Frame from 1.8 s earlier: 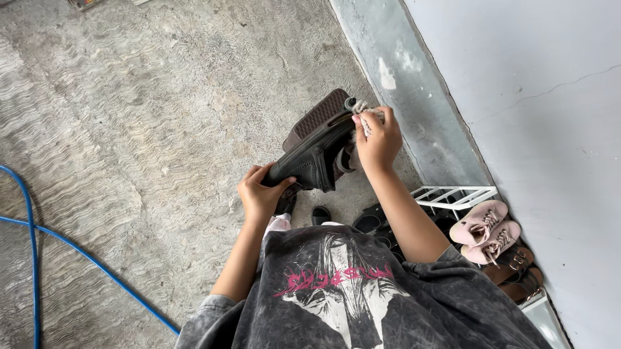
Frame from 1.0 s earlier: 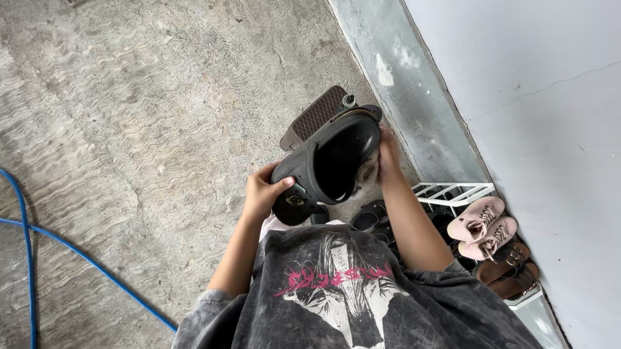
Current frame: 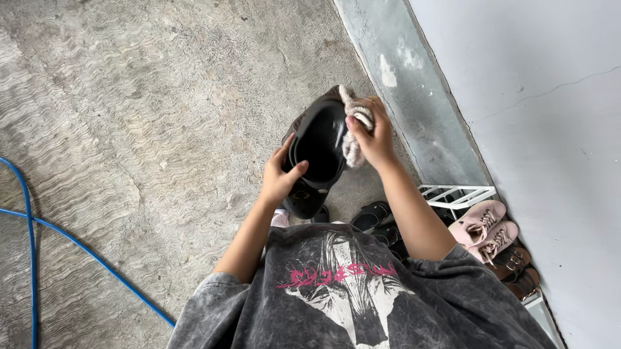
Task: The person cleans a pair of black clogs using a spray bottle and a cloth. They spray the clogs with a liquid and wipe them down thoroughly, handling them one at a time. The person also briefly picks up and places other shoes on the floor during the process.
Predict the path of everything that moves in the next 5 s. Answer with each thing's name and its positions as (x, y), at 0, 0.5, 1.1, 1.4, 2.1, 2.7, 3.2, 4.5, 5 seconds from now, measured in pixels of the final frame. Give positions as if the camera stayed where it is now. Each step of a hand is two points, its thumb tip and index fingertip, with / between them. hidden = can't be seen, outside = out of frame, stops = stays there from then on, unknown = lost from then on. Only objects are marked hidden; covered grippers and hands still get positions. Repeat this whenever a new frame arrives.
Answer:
black clog with yellow and white charms: (314, 160) (302, 153) (309, 169) (307, 168) (308, 156) (314, 141) (318, 151) (313, 161) (317, 154)
off-white cloth: (354, 126) (342, 154) (320, 137) (314, 144) (320, 134) (367, 132) (382, 119) (334, 155) (335, 164)
left hand: (307, 165)/(294, 135) (294, 153)/(281, 134) (306, 164)/(292, 139) (308, 161)/(293, 138) (307, 161)/(286, 130) (311, 158)/(299, 124) (314, 159)/(302, 126) (312, 164)/(303, 141) (295, 190)/(303, 136)
right hand: (349, 120)/(351, 112) (337, 147)/(341, 125) (322, 149)/(317, 134) (320, 149)/(312, 142) (319, 146)/(315, 131) (330, 152)/(330, 149) (348, 126)/(345, 118) (319, 194)/(314, 168) (322, 180)/(324, 150)

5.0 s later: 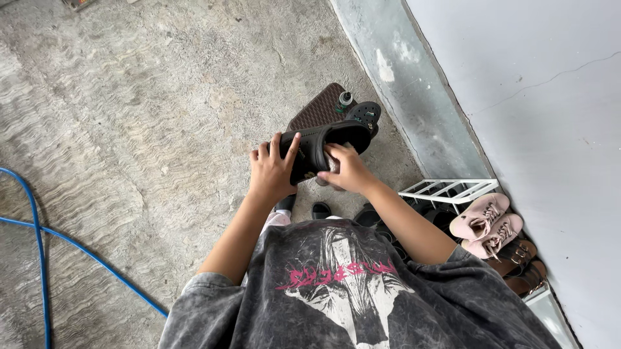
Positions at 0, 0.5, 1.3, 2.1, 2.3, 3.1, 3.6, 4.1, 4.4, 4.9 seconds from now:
black clog with yellow and white charms: (314, 152) (322, 165) (312, 159) (310, 152) (315, 152) (309, 139) (314, 147) (314, 152) (311, 151) (318, 154)
off-white cloth: (333, 162) (335, 154) (339, 139) (347, 128) (351, 125) (327, 135) (336, 124) (331, 155) (329, 158) (345, 132)
left hand: (293, 189)/(299, 134) (291, 190)/(314, 148) (291, 193)/(288, 143) (292, 189)/(288, 144) (296, 187)/(288, 139) (310, 174)/(291, 145) (314, 183)/(298, 152) (311, 187)/(297, 153) (308, 184)/(294, 156) (312, 189)/(300, 163)
right hand: (320, 178)/(322, 148) (334, 203)/(334, 173) (349, 154)/(340, 142) (353, 131)/(350, 125) (358, 134)/(360, 125) (321, 144)/(330, 127) (338, 130)/(342, 110) (323, 152)/(325, 139) (324, 157)/(326, 147) (337, 129)/(344, 122)

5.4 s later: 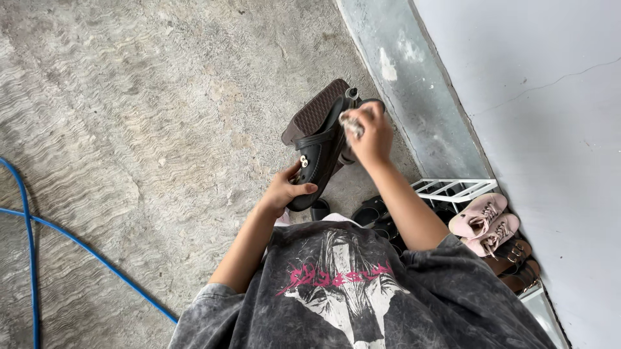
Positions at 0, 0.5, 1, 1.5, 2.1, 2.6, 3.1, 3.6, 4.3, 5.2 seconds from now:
black clog with yellow and white charms: (320, 153) (316, 151) (311, 150) (323, 144) (308, 126) (303, 142) (291, 164) (291, 166) (312, 154) (306, 130)
off-white cloth: (351, 125) (333, 159) (335, 178) (348, 147) (341, 153) (346, 145) (325, 131) (333, 117) (348, 142) (342, 125)
left hand: (314, 189)/(303, 160) (314, 189)/(300, 159) (314, 179)/(295, 154) (324, 175)/(301, 145) (304, 157)/(283, 140) (310, 158)/(297, 167) (315, 159)/(309, 165) (309, 161)/(307, 164) (299, 160)/(302, 159) (289, 141)/(297, 141)
right hand: (346, 126)/(350, 118) (327, 156)/(330, 148) (324, 166)/(326, 161) (346, 137)/(349, 131) (321, 162)/(332, 141) (331, 159)/(342, 133) (326, 136)/(332, 129) (330, 126)/(328, 116) (355, 134)/(361, 127) (332, 151)/(336, 143)

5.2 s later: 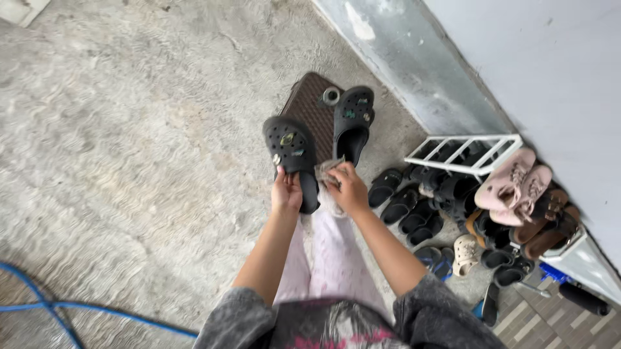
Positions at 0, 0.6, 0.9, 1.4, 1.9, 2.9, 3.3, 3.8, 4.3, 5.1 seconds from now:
black clog with yellow and white charms: (292, 160) (299, 128) (294, 116) stops
black clog with green charms: (352, 124) (352, 124) (352, 124) (352, 124) (351, 121) (327, 155) (311, 162) (289, 135) (286, 135) (335, 168)
off-white cloth: (330, 182) (324, 151) (309, 153) (304, 143) stops
green spray bottle: (330, 97) (330, 97) (330, 97) (350, 105) (382, 159) (366, 209) (354, 224) (359, 234) (361, 230) (378, 207)
left hand: (278, 170)/(286, 165) (283, 154)/(293, 153) (277, 161)/(280, 158) (304, 150)/(304, 144) (341, 149)/(324, 129) (305, 187)/(291, 160) (292, 195)/(274, 169) (287, 165)/(275, 149) (294, 173)/(276, 156) (322, 206)/(299, 179)
right hand: (328, 184)/(330, 173) (325, 162)/(329, 154) (322, 153)/(328, 142) (347, 101)/(364, 88) (392, 140)/(399, 131) (392, 177)/(369, 190) (378, 197)/(357, 209) (366, 200)/(351, 215) (359, 198)/(350, 214) (384, 170)/(370, 184)

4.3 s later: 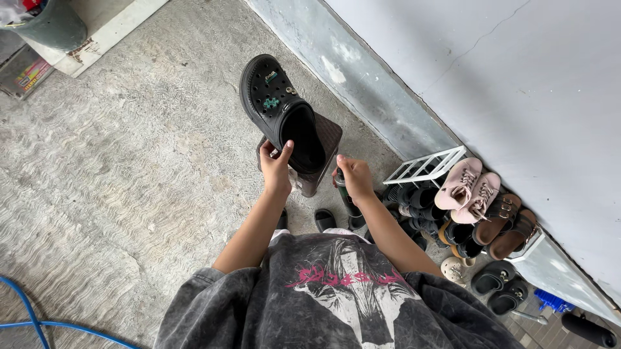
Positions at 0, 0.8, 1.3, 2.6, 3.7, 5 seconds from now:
black clog with green charms: (282, 114) (319, 127) (285, 121) (297, 142) (251, 129) (260, 145)
green spray bottle: (346, 194) (356, 169) (358, 179) (348, 169) (322, 120) (326, 112)
left hand: (289, 142)/(275, 137) (312, 163)/(294, 138) (282, 145)/(284, 148) (290, 174)/(278, 157) (250, 159)/(240, 159) (256, 173)/(243, 167)
right hand: (340, 157)/(335, 176) (354, 128)/(347, 146) (356, 139)/(349, 157) (352, 134)/(343, 152) (318, 138)/(334, 122) (317, 154)/(311, 139)

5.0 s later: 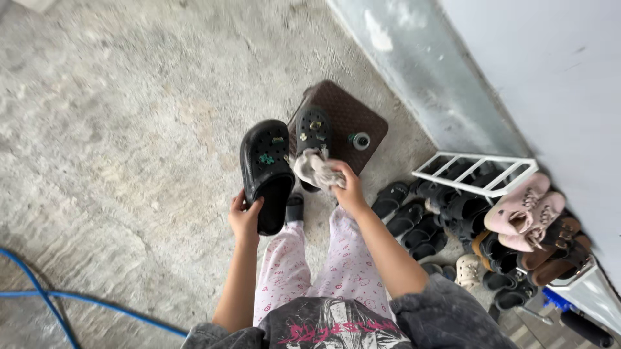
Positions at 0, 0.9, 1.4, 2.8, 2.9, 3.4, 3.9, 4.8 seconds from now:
black clog with green charms: (267, 175) (315, 194) (320, 198) (337, 206) (328, 208) (327, 203) (322, 206) (314, 211)
off-white cloth: (318, 170) (345, 186) (362, 182) (384, 146) (356, 164) (368, 149) (366, 153) (332, 156)
left hand: (261, 200)/(247, 188) (298, 218)/(286, 189) (302, 220)/(290, 193) (317, 231)/(309, 206) (316, 229)/(306, 202) (311, 234)/(299, 205) (299, 231)/(288, 200) (289, 230)/(279, 202)
right hand: (333, 184)/(329, 168) (351, 178)/(350, 175) (383, 173)/(385, 166) (377, 150)/(393, 141) (345, 173)/(361, 167) (349, 160)/(375, 151) (350, 166)/(368, 157) (334, 167)/(337, 162)

